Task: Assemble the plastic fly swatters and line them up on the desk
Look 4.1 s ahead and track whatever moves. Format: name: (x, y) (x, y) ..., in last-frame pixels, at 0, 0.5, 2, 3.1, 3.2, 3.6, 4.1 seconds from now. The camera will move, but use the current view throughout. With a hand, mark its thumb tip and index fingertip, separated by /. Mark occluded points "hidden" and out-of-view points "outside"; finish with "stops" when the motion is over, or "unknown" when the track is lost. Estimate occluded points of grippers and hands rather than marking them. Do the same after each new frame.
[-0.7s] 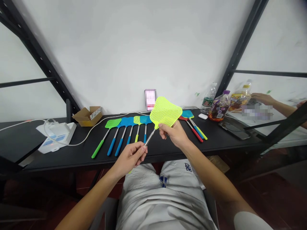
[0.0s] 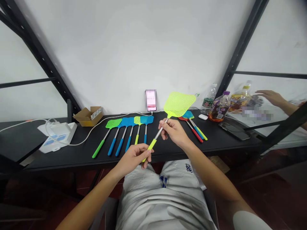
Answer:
yellow-green fly swatter: (167, 119) (167, 120) (153, 128) stops
left hand: (154, 151)/(151, 157) (157, 155)/(154, 158) (161, 194)/(161, 192) stops
right hand: (160, 121)/(160, 129) (157, 123)/(161, 131) (153, 131)/(156, 134) (151, 131)/(154, 134) (151, 131)/(153, 134) (151, 131)/(153, 134) (175, 120)/(177, 122)

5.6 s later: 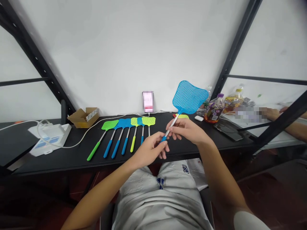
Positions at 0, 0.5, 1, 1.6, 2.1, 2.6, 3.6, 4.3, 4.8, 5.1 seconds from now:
blue mesh swatter head: (189, 98) (213, 95) (174, 113) (165, 127) (168, 140) (163, 138) (169, 140) (166, 138) (171, 129) (169, 132)
metal swatter rod: (172, 125) (177, 133) (160, 160) (151, 148) hidden hidden (118, 190) (120, 188) (130, 172) (132, 173)
blue swatter handle grip: (164, 139) (157, 157) (148, 155) (142, 154) (147, 159) (146, 158) (143, 157) (142, 155) (140, 151) (141, 151)
left hand: (169, 142)/(169, 140) (164, 155)/(159, 164) (158, 153)/(158, 152) (152, 149)/(154, 150) (151, 160)/(151, 165) (150, 159)/(150, 164) (155, 155)/(147, 166) (154, 151)/(146, 165) (152, 149)/(145, 164) (152, 148)/(147, 162)
right hand: (168, 128)/(167, 130) (189, 109)/(185, 120) (161, 135)/(163, 138) (172, 122)/(170, 123) (175, 132)/(173, 134) (178, 119)/(173, 131) (177, 134)/(174, 134) (173, 131)/(172, 131) (176, 123)/(174, 120) (173, 128)/(171, 126)

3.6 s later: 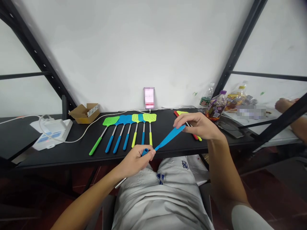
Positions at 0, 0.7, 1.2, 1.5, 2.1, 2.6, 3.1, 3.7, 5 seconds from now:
blue mesh swatter head: (171, 135) (169, 134) (173, 125) (171, 128) (171, 131) stops
metal swatter rod: (120, 183) (122, 181) (132, 167) (133, 168) (144, 162) (152, 137) (168, 119) (174, 125) (154, 125)
blue swatter handle grip: (145, 152) (144, 150) (142, 146) (143, 146) (138, 143) (136, 148) (148, 149) (150, 150) (145, 141)
left hand: (157, 150)/(149, 161) (156, 147)/(148, 159) (154, 144)/(147, 159) (154, 143)/(149, 157) (149, 137)/(152, 147) (144, 133)/(150, 136) (156, 153)/(157, 152) (158, 153)/(159, 155) (151, 140)/(155, 139)
right hand: (179, 130)/(177, 129) (176, 127)/(174, 127) (179, 119)/(177, 115) (174, 124)/(173, 123) (168, 126)/(170, 123) (160, 144)/(158, 145) (177, 125)/(175, 124) (168, 131)/(167, 131) (171, 127)/(174, 122)

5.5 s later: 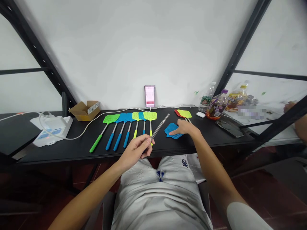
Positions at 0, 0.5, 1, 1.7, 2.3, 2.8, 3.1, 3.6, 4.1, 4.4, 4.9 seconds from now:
blue mesh swatter head: (173, 131) (186, 111) (189, 113) (187, 117) (185, 118) (184, 117) (172, 102) (187, 103) (184, 102) (185, 102) (152, 88)
metal swatter rod: (160, 127) (160, 129) (162, 133) (162, 137) (160, 136) (159, 135) (154, 128) (161, 130) (162, 129) (162, 128) (135, 117)
blue swatter handle grip: hidden hidden hidden hidden hidden hidden hidden (150, 143) (152, 142) (152, 142) (128, 133)
left hand: (153, 139)/(154, 145) (153, 139)/(156, 139) (153, 142)/(156, 143) (153, 145)/(154, 150) (151, 144)/(153, 148) (151, 143)/(153, 146) (150, 138)/(152, 144) (156, 145)/(155, 146) (156, 145)/(157, 147) (155, 145)/(156, 147) (133, 130)/(133, 134)
right hand: (169, 135)/(177, 126) (188, 111)/(186, 106) (192, 113)/(190, 109) (188, 118)/(187, 114) (184, 119)/(183, 112) (183, 118)/(182, 113) (180, 119)/(175, 115) (166, 121)/(165, 125) (163, 122)/(162, 127) (165, 120)/(163, 126) (166, 123)/(163, 123)

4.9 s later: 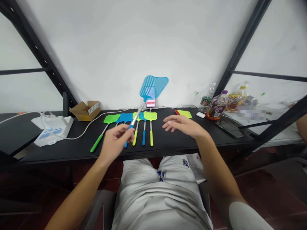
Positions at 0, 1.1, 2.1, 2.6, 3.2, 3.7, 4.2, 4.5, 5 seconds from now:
blue mesh swatter head: (153, 88) (116, 117) stops
metal swatter rod: (136, 116) (107, 128) (109, 128) (109, 128) stops
blue swatter handle grip: (129, 132) hidden hidden hidden (104, 142) stops
yellow-green mesh swatter head: (185, 114) (185, 114) (185, 114) (183, 114) (180, 103) (189, 98) (188, 107) (172, 117) (168, 124)
metal rod with yellow-green grip: (195, 130) (195, 130) (194, 127) (193, 128) (191, 124) (166, 140) (158, 142) (150, 143) (138, 141)
left hand: (134, 130)/(134, 133) (107, 134)/(103, 137) (109, 136)/(104, 138) (108, 134)/(102, 136) (149, 157)/(142, 160) (156, 161)/(156, 148) (151, 154)/(150, 161) (150, 148)/(149, 151) (143, 140)/(140, 146)
right hand: (166, 122)/(163, 123) (187, 116)/(184, 120) (186, 122)/(189, 125) (188, 124)/(191, 124) (185, 115)/(188, 120) (168, 129)/(166, 131) (181, 106)/(178, 108) (168, 121)/(166, 120) (174, 121)/(174, 124)

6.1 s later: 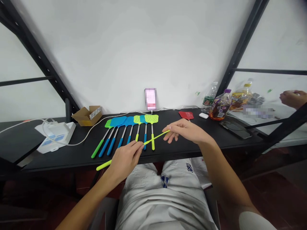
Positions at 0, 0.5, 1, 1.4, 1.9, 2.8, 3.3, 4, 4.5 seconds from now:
yellow-green mesh swatter head: (158, 136) (160, 135) (160, 137) (163, 139) (161, 136) (173, 133) (170, 132) stops
metal rod with yellow-green grip: (109, 163) (108, 166) (108, 168) (107, 168) (107, 167) (120, 162) (129, 157) (155, 142) (147, 149)
left hand: (142, 148)/(144, 149) (142, 147)/(143, 150) (145, 150)/(146, 153) (145, 150)/(146, 154) (145, 149)/(143, 156) (138, 144)/(129, 156) (123, 145)/(125, 151) (142, 150)/(144, 146) (146, 153)/(149, 151)
right hand: (166, 127)/(162, 135) (172, 140)/(166, 123) (170, 134)/(170, 137) (169, 133)/(163, 127) (171, 133)/(169, 132) (175, 127)/(175, 127) (149, 156)/(146, 153) (166, 143)/(165, 145) (154, 150)/(159, 154)

